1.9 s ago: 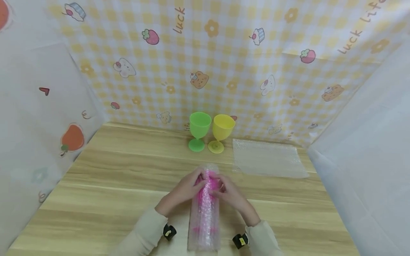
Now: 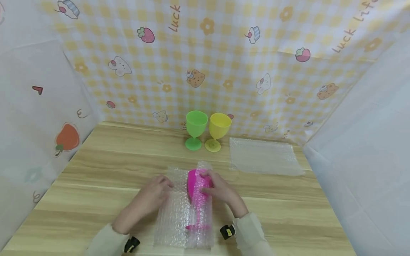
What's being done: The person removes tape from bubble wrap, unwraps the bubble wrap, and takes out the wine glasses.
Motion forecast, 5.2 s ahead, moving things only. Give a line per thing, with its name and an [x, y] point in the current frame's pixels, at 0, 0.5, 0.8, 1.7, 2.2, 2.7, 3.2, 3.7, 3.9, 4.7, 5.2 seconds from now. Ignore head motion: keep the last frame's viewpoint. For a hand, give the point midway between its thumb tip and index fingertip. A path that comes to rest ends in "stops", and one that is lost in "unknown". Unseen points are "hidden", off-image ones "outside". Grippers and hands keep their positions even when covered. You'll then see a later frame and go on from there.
pink plastic wine glass: [199, 194] [202, 194] [200, 195] [202, 195] [202, 195] [202, 195] [202, 195] [202, 195] [202, 195] [204, 195] [208, 187]
clear bubble wrap sheet: [186, 208] [187, 209] [187, 209] [196, 211] [198, 211] stops
left hand: [166, 192] [166, 208] [166, 208] [167, 208] [167, 208] [166, 207] [167, 203] [192, 211] [196, 215] [200, 217] [203, 210]
right hand: [198, 183] [202, 184] [196, 187] [223, 200] [231, 202] stops

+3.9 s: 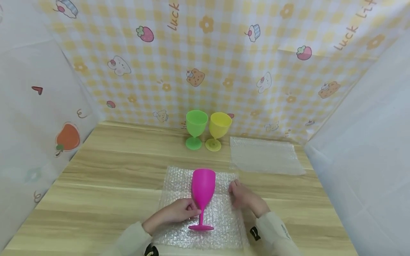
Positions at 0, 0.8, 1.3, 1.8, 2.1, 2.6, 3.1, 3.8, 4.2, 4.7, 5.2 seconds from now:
pink plastic wine glass: [203, 194] [204, 195] [208, 187] [190, 161] [173, 150] [161, 143] [166, 145] [167, 139] [172, 131] [173, 127] [174, 127]
left hand: [196, 215] [201, 217] [203, 210] [191, 180] [176, 166] [162, 154] [162, 157] [167, 167] [170, 157] [170, 151] [168, 151]

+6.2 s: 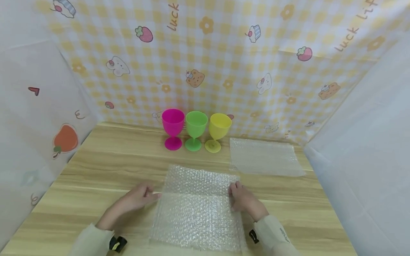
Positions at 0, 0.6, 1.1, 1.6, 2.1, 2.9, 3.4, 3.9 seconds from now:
clear bubble wrap sheet: [199, 208] [199, 206] [198, 203] [203, 197] [227, 191] [269, 172] [267, 172] [269, 169]
left hand: [153, 198] [160, 204] [156, 204] [160, 201] [182, 193] [236, 184] [238, 192] [238, 185]
right hand: [230, 204] [231, 201] [235, 203] [242, 213] [267, 208] [308, 187] [302, 198] [303, 200]

